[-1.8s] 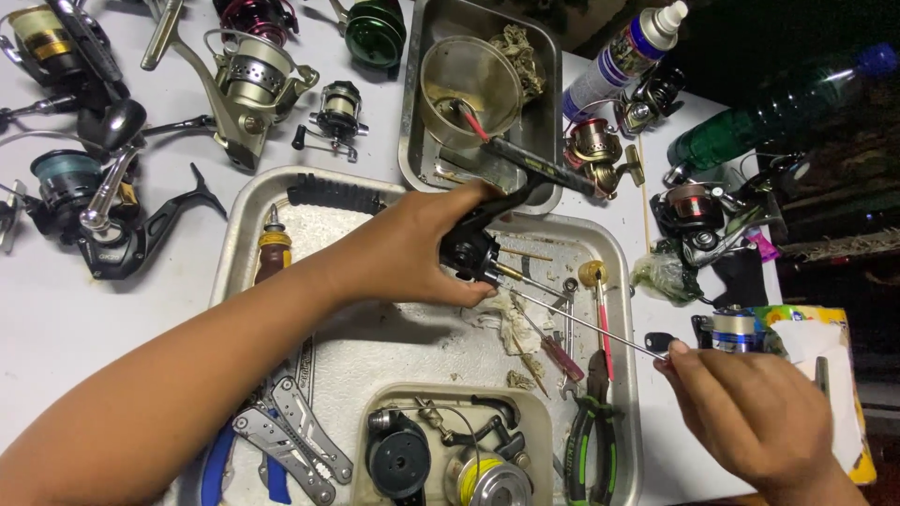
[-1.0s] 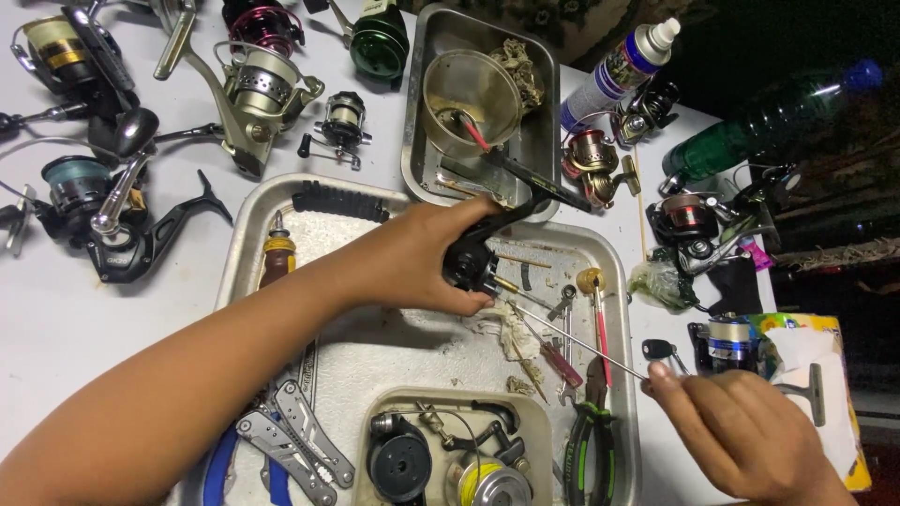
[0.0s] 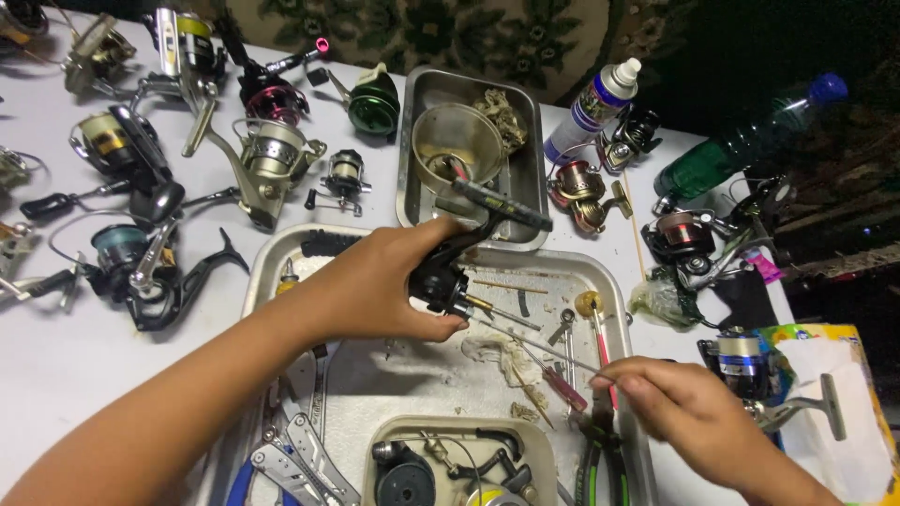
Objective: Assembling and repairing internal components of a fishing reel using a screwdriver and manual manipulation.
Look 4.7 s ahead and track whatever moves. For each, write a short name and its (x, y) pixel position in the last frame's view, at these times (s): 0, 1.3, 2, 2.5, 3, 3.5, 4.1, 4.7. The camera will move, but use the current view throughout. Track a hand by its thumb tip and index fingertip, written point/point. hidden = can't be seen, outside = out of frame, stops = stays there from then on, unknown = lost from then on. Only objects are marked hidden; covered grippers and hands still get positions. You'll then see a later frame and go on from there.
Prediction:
black fishing reel body: (443, 274) (336, 243) (364, 262) (372, 263) (375, 261) (375, 276) (373, 275) (375, 286)
long red-handled screwdriver: (588, 368) (481, 311) (497, 311) (499, 319) (503, 329) (506, 340) (508, 337) (501, 340)
left hand: (461, 326)/(473, 236) (365, 295)/(356, 207) (381, 301)/(385, 234) (385, 307)/(396, 236) (399, 315)/(398, 223) (397, 329)/(399, 258) (398, 327)/(395, 265) (382, 318)/(393, 271)
right hand: (628, 380)/(596, 390) (507, 311)/(484, 316) (511, 322)/(500, 307) (514, 326)/(499, 320) (536, 349)/(516, 334) (525, 351)/(513, 343) (531, 361)/(521, 343) (516, 355)/(502, 341)

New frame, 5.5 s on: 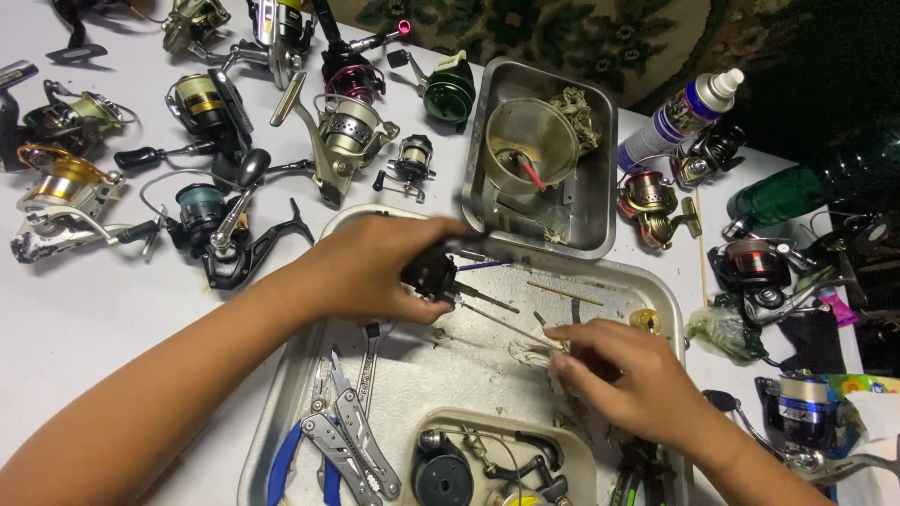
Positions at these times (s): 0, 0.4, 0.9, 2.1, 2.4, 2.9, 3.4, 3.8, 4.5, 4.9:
black fishing reel body: (435, 267) (439, 270) (424, 254) (433, 264) (445, 284) (428, 254) (421, 262) (422, 254) (422, 273) (431, 280)
long red-handled screwdriver: (555, 347) (554, 343) (552, 327) (556, 344) (559, 351) (564, 339) (547, 341) (547, 335) (552, 349) (545, 351)
left hand: (442, 311)/(471, 240) (448, 319)/(469, 243) (441, 312)/(447, 220) (448, 323)/(452, 248) (452, 318)/(462, 273) (453, 309)/(447, 231) (432, 314)/(447, 238) (447, 307)/(444, 236) (440, 328)/(445, 233) (441, 329)/(464, 249)
right hand: (558, 367)/(549, 339) (565, 369)/(543, 339) (569, 333)/(555, 324) (584, 365)/(559, 354) (574, 375)/(560, 352) (587, 357)/(567, 347) (560, 356)/(550, 342) (575, 344)/(552, 336) (574, 347)/(560, 341) (562, 370)/(546, 349)

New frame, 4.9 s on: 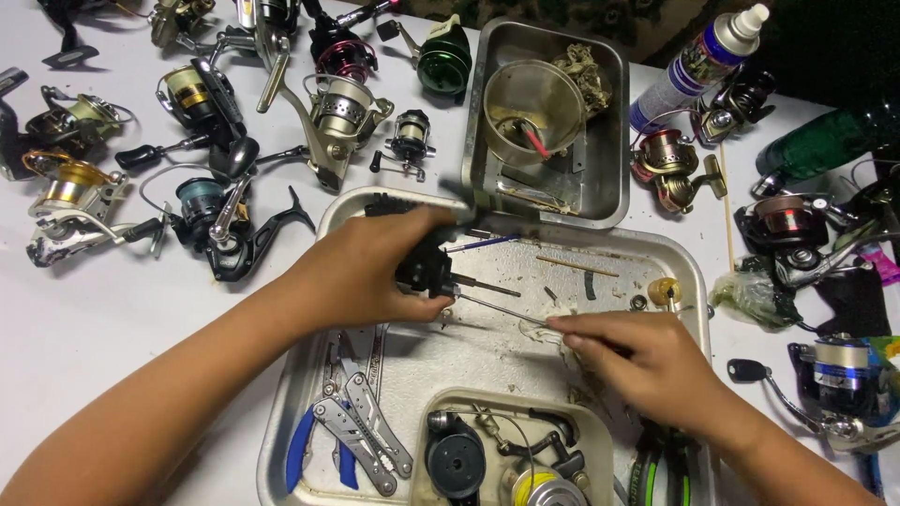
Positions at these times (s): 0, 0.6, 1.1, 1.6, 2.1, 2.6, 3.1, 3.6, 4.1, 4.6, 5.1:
black fishing reel body: (429, 259) (423, 250) (444, 267) (447, 247) (435, 216) (434, 245) (428, 234) (430, 233) (437, 227) (438, 235) (438, 235)
long red-handled screwdriver: (553, 326) (565, 328) (562, 332) (578, 313) (584, 302) (570, 309) (577, 315) (574, 309) (596, 291) (596, 292) (590, 298)
left hand: (442, 309)/(462, 224) (447, 306)/(438, 199) (452, 302)/(474, 264) (461, 303)/(472, 220) (462, 273)/(454, 192) (456, 298)/(463, 224) (452, 284)/(443, 219) (451, 285)/(451, 214) (466, 274)/(434, 236) (463, 284)/(463, 213) (460, 285)/(452, 217)
right hand: (572, 345)/(554, 324) (590, 348)/(581, 335) (576, 354)/(565, 344) (606, 313)/(589, 317) (593, 325)/(588, 284) (610, 316)/(587, 306) (599, 343)/(597, 326) (599, 327)/(584, 310) (626, 307)/(628, 292) stops

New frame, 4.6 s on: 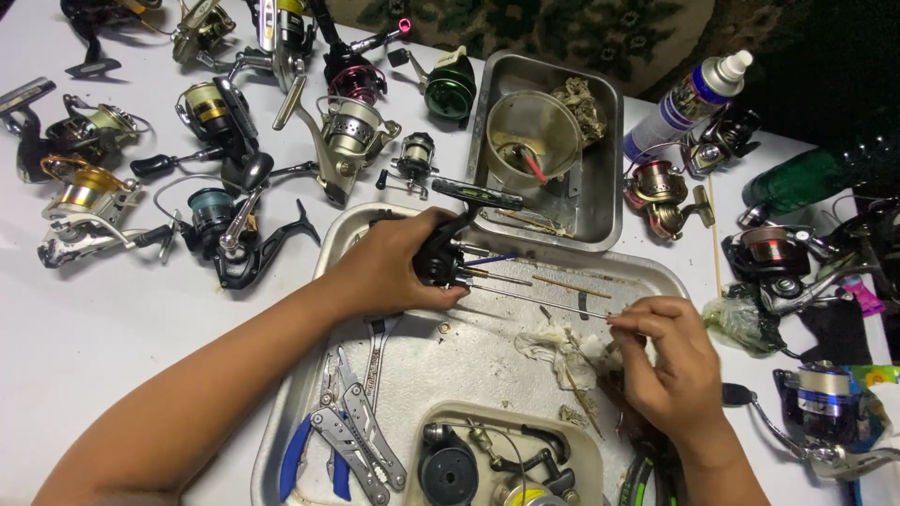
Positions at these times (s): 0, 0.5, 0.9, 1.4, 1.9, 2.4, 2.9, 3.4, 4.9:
long red-handled screwdriver: (589, 313) (583, 317) (587, 322) (585, 320) (582, 322) (575, 334) (574, 346) (574, 351) (570, 341)
left hand: (463, 301)/(466, 234) (460, 302)/(455, 236) (461, 304)/(460, 238) (461, 301)/(459, 236) (456, 299)/(454, 233) (455, 295)/(467, 246) (454, 307)/(458, 203) (459, 317)/(475, 231) (447, 306)/(449, 241)
right hand: (618, 328)/(615, 317) (621, 333)/(618, 318) (620, 335)/(614, 328) (615, 334)/(616, 320) (606, 343)/(610, 321) (605, 352)/(579, 336) (613, 365)/(587, 346) (610, 368)/(578, 350) (576, 345)/(564, 326)

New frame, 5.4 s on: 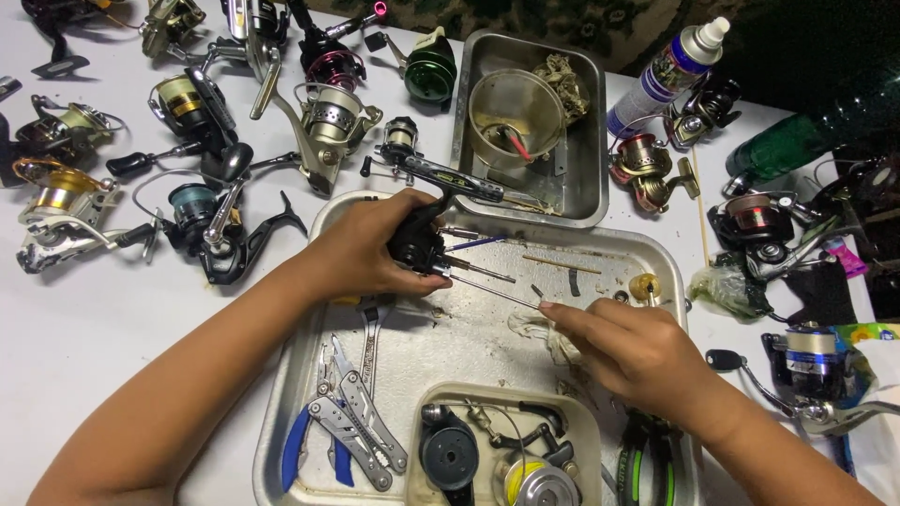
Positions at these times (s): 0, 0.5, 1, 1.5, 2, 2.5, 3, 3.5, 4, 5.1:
black fishing reel body: (419, 236) (426, 239) (423, 201) (433, 182) (457, 188) (460, 210) (475, 225) (485, 242) (488, 240) (387, 174)
long red-handled screwdriver: (546, 311) (549, 310) (590, 303) (604, 366) (624, 391) (618, 384) (591, 392) stops
left hand: (439, 294)/(437, 217) (443, 294)/(448, 223) (449, 255)/(437, 186) (439, 170)/(428, 149) (476, 190)/(452, 156) (466, 203)/(463, 177) (485, 249)/(483, 197) (499, 267)/(495, 211) (500, 271)/(498, 215) (373, 155)/(371, 146)
right hand: (575, 333)/(549, 308) (582, 333)/(549, 308) (607, 335)/(589, 296) (618, 404)/(604, 363) (642, 444)/(638, 398) (633, 397)/(633, 362) (532, 241)/(528, 234) (535, 262)/(533, 256) (537, 266)/(533, 261) (484, 271)/(477, 259)

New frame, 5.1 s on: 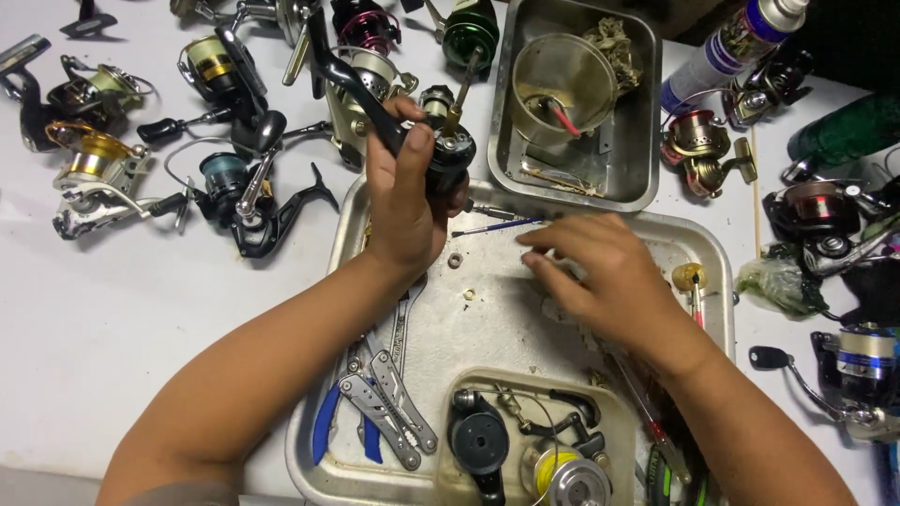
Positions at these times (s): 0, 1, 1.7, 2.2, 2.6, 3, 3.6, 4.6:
black fishing reel body: (429, 148) (451, 166) (485, 191) (498, 203) (500, 205) (503, 205) (512, 218) (512, 223)
small cream-colored bushing: hidden (549, 222) (653, 204) (664, 209) (664, 206) (646, 218) (585, 238) (558, 247)
left hand: (416, 127)/(412, 116) (465, 163)/(443, 140) (524, 208)/(495, 168) (537, 233)/(506, 180) (540, 232)/(509, 181) (541, 233)/(511, 180) (553, 259)/(524, 200) (548, 269)/(530, 198)
right hand: (527, 256)/(519, 242) (547, 232)/(542, 215) (669, 217)/(664, 186) (679, 222)/(670, 189) (685, 217)/(663, 187) (659, 232)/(657, 200) (588, 257)/(613, 204) (570, 259)/(566, 241)

